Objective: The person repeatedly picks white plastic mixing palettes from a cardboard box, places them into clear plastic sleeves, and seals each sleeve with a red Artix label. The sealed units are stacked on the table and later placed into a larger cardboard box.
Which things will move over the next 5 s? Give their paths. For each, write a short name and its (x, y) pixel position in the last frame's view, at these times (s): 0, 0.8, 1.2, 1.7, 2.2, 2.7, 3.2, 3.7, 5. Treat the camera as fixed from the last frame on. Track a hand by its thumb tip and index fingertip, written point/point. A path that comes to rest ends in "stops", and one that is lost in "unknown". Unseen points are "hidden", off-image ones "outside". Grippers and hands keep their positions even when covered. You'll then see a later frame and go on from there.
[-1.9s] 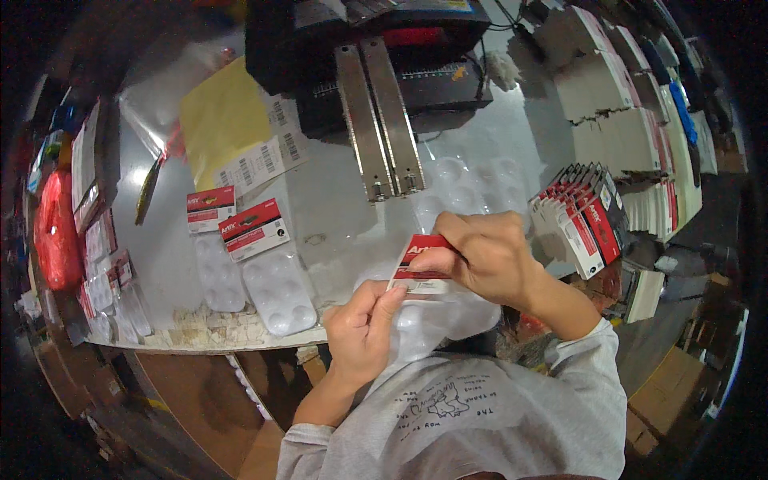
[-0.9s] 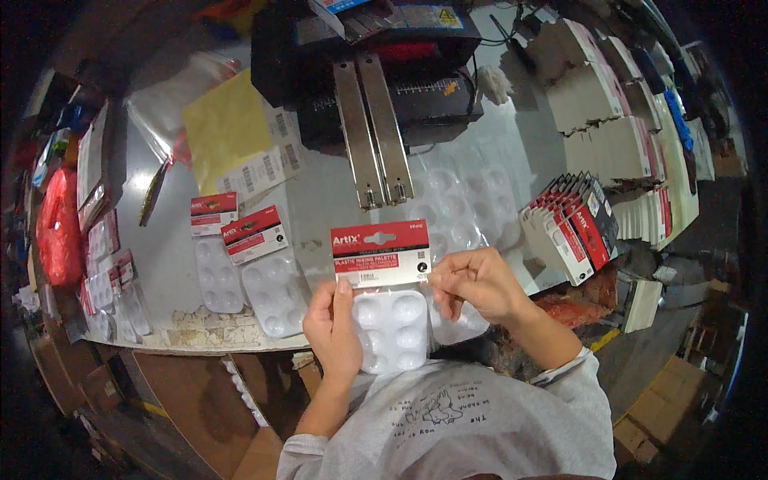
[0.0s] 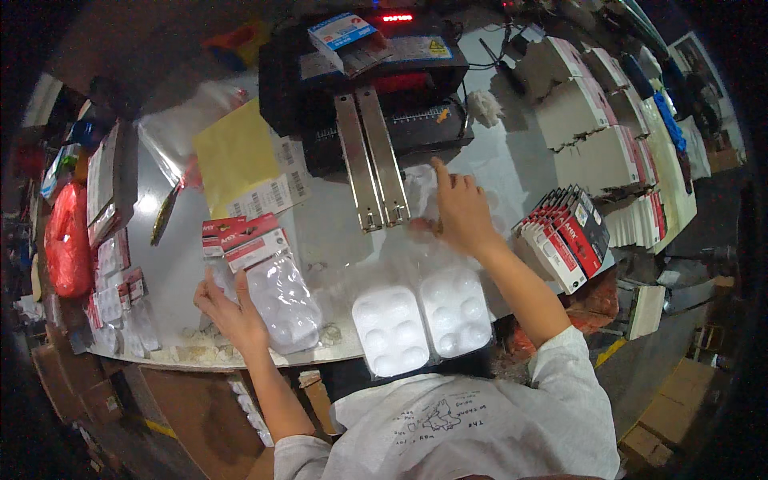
white palette in clear sleeve: (426, 198) (422, 364) (425, 365) (425, 367) (414, 361) (399, 352) (388, 292) (282, 306) (280, 309)
red Artix header card: hidden hidden (575, 224) (521, 271) (429, 299) (391, 280) (362, 217) (257, 251) (259, 252)
left hand: (244, 273)/(228, 266) (381, 314)/(391, 309) (393, 314)/(400, 303) (404, 325)/(415, 307) (396, 321)/(400, 321) (354, 311)/(366, 308) (339, 244)/(344, 257) (262, 285)/(246, 283) (369, 303)/(386, 298)
right hand: (421, 216)/(441, 158) (563, 268)/(587, 236) (555, 244)/(590, 202) (510, 290)/(519, 254) (425, 315)/(430, 289) (445, 300)/(441, 306) (419, 225)/(416, 237) (556, 240)/(594, 200) (611, 211)/(619, 202)

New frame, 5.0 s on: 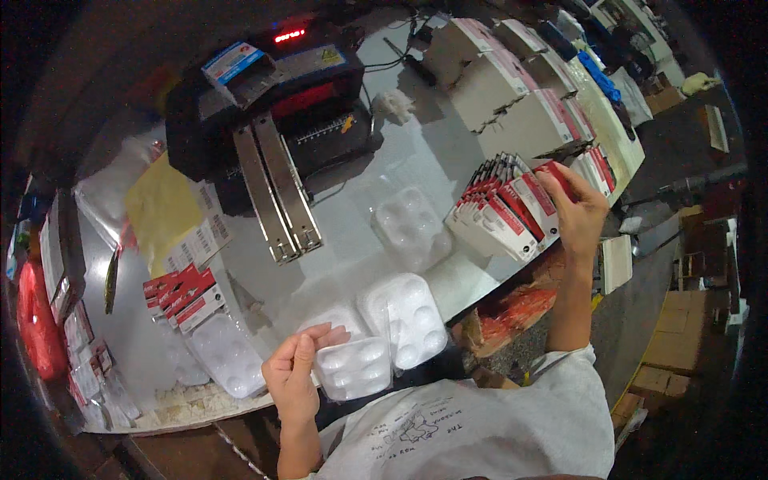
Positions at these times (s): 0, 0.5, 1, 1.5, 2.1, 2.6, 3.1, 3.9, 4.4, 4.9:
white palette in clear sleeve: (354, 368) (372, 377) (373, 374) (348, 365) (328, 314) (239, 352) (224, 354) stops
red Artix header card: (554, 188) (369, 314) (363, 315) (324, 294) (287, 246) (201, 292) (189, 301) stops
white palette in clear sleeve: hidden hidden hidden hidden (322, 363) (322, 363) (325, 368) (340, 382) (336, 359) (319, 321)
red Artix header card: hidden hidden hidden hidden hidden (521, 199) (527, 195) (348, 318) (316, 296) (281, 252)
left hand: (307, 333)/(325, 324) (343, 342)/(348, 338) (343, 336)/(347, 335) (292, 330)/(309, 328) (268, 273)/(281, 284) (195, 317)/(189, 317) (291, 333)/(285, 339) (337, 334)/(343, 331) (298, 330)/(312, 331) (273, 283)/(283, 292)
right hand: (547, 177)/(555, 166) (356, 313)/(368, 298) (350, 321)/(360, 300) (381, 305)/(381, 314) (344, 243)/(344, 256) (501, 203)/(534, 155) (507, 215)/(529, 167) (363, 324)/(366, 302) (375, 301)/(382, 295) (349, 255)/(345, 266)

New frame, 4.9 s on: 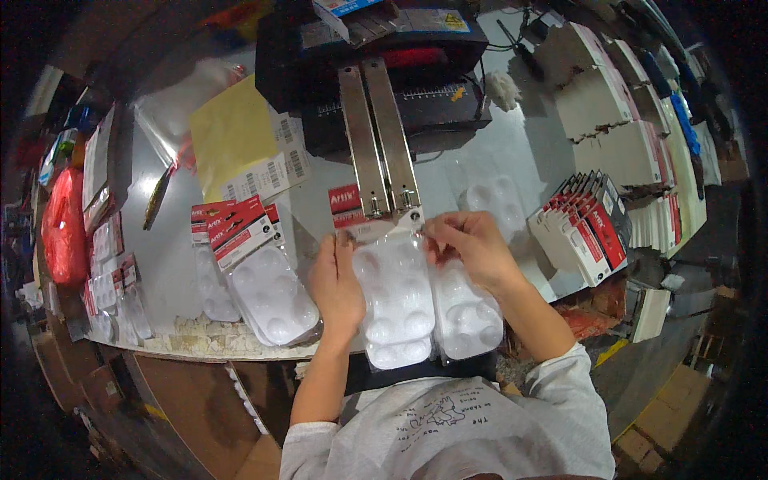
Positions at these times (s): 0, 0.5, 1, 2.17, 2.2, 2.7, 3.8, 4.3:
white palette in clear sleeve: (394, 292) (338, 308) (227, 302) (256, 272) (256, 272) (256, 272) hidden hidden
red Artix header card: (367, 206) (312, 224) (213, 246) (218, 222) stops
white palette in clear sleeve: hidden (395, 325) (395, 325) (419, 350) (419, 349) (400, 338) (301, 295) (268, 293)
red Artix header card: hidden hidden (599, 221) (439, 275) (437, 275) (399, 266) (277, 223) (264, 228)
left hand: (342, 237)/(349, 248) (283, 250)/(290, 256) (271, 301)/(213, 265) (397, 304)/(401, 309) (398, 303)/(401, 308) (362, 291)/(372, 295) (262, 243)/(245, 239) (442, 243)/(430, 238)
right hand: (432, 228)/(424, 238) (527, 210)/(540, 182) (577, 242)/(615, 193) (425, 296)/(439, 273) (425, 295)/(439, 271) (451, 285)/(454, 278) (589, 215)/(573, 218) (584, 225)/(605, 183)

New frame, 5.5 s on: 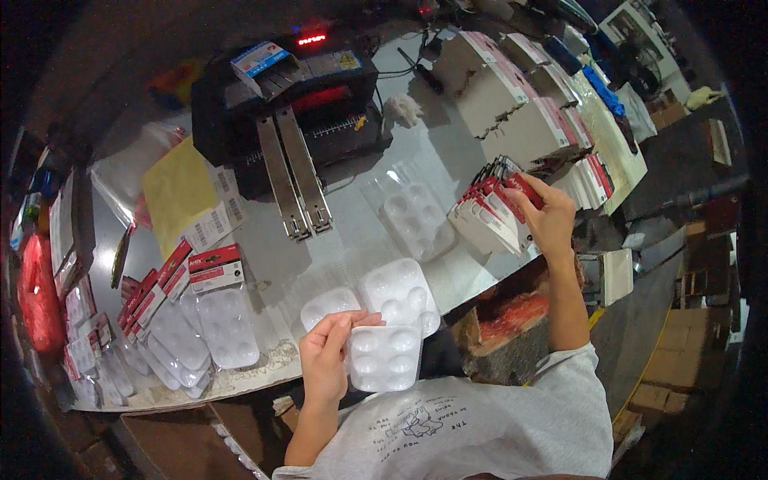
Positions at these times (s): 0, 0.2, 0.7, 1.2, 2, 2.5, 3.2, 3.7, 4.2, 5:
white palette in clear sleeve: (384, 358) (371, 355) (347, 353) (353, 358) (385, 349) (371, 354) (352, 352) (336, 301) (241, 318) (242, 323)
red Artix header card: hidden hidden hidden hidden (428, 272) (362, 291) (329, 282) (297, 236) (214, 270) (214, 268)
white palette in clear sleeve: hidden hidden hidden hidden hidden hidden hidden (392, 286) (388, 281) (381, 359)
left hand: (343, 319)/(361, 314) (328, 316)/(342, 318) (300, 314)/(312, 320) (299, 327)/(309, 333) (356, 318)/(364, 311) (341, 316)/(343, 321) (300, 313)/(315, 316) (276, 259)/(288, 265) (240, 304)/(219, 293) (354, 318)/(371, 314)
right hand: (510, 194)/(520, 183) (503, 197)/(514, 180) (403, 117)/(408, 102) (426, 123)/(419, 105) (419, 281)/(417, 250) (356, 301)/(360, 284) (387, 289)/(387, 295) (352, 229)/(349, 239) (403, 245)/(415, 234) (497, 203)/(519, 176)

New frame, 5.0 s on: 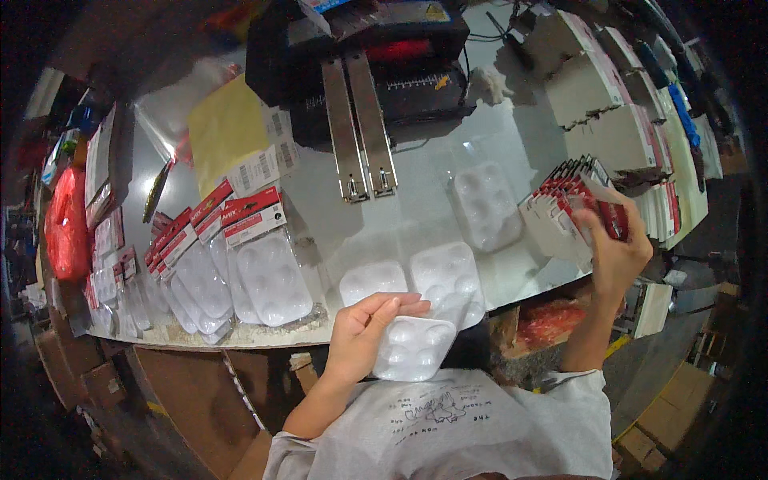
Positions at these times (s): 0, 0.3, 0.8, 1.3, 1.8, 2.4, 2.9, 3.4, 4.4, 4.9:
white palette in clear sleeve: (415, 348) (416, 347) (407, 338) (386, 329) (385, 273) (272, 281) stops
red Artix header card: (604, 216) (420, 278) (407, 277) (377, 258) (354, 194) (259, 215) stops
white palette in clear sleeve: hidden hidden hidden hidden (384, 330) (384, 330) (398, 332) (401, 330) (374, 262) (376, 261)
red Artix header card: hidden hidden hidden hidden hidden (593, 205) (444, 250) (394, 253) (344, 182) (347, 182)
left hand: (397, 299)/(415, 296) (390, 303)/(396, 300) (380, 296)/(384, 295) (333, 283)/(350, 285) (327, 222)/(338, 231) (248, 263)/(235, 258) (370, 296)/(371, 290) (381, 290)/(382, 292) (326, 216)/(336, 226) (329, 216)/(340, 227)
right hand: (578, 210)/(606, 187) (410, 273)/(422, 255) (405, 284)/(416, 259) (437, 283)/(430, 289) (416, 208)/(413, 220) (577, 218)/(611, 177) (438, 281)/(449, 231) (404, 278)/(419, 251) (412, 202)/(405, 208) (413, 202)/(407, 208)

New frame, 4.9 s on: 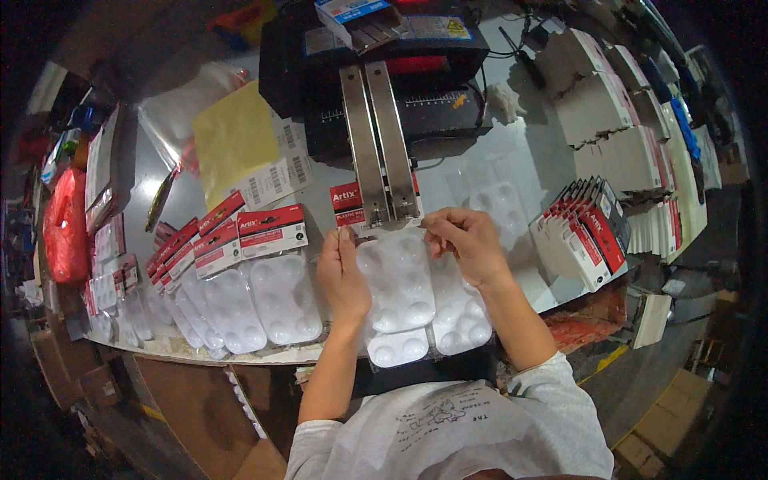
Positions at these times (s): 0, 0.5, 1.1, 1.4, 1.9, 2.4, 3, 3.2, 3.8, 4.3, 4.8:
white palette in clear sleeve: (395, 282) (299, 295) (254, 294) (254, 294) (254, 294) (254, 294) (254, 294) hidden hidden hidden hidden
red Artix header card: (370, 204) (264, 246) (233, 235) (233, 235) (233, 235) (233, 235) (233, 235) hidden hidden hidden hidden
white palette in clear sleeve: (397, 348) (397, 348) (393, 324) (409, 350) (411, 346) (401, 341) (393, 280) (287, 295) (278, 290) stops
red Artix header card: hidden (600, 227) (605, 245) (425, 280) (422, 277) (397, 272) (369, 204) (259, 231) (248, 232) stops
white palette in clear sleeve: hidden hidden hidden hidden hidden hidden (398, 342) (398, 342) (387, 348) (421, 353) (403, 343)
red Artix header card: hidden hidden hidden hidden hidden hidden hidden hidden (621, 229) (443, 293) (405, 274)
left hand: (345, 234)/(354, 245) (320, 300)/(299, 261) (359, 290)/(355, 297) (391, 315)/(394, 313) (381, 305)/(383, 304) (355, 297)/(366, 304) (340, 239)/(349, 250) (247, 254)/(240, 254) (358, 304)/(362, 293) (401, 315)/(406, 313) (364, 301)/(372, 298)
right hand: (429, 221)/(422, 227) (588, 242)/(619, 197) (578, 267)/(603, 216) (424, 300)/(433, 269) (441, 294)/(452, 272) (448, 297)/(446, 303) (428, 220)/(419, 228) (577, 222)/(611, 189) (612, 222)/(620, 202) (442, 293)/(443, 278) (455, 296)/(454, 290)

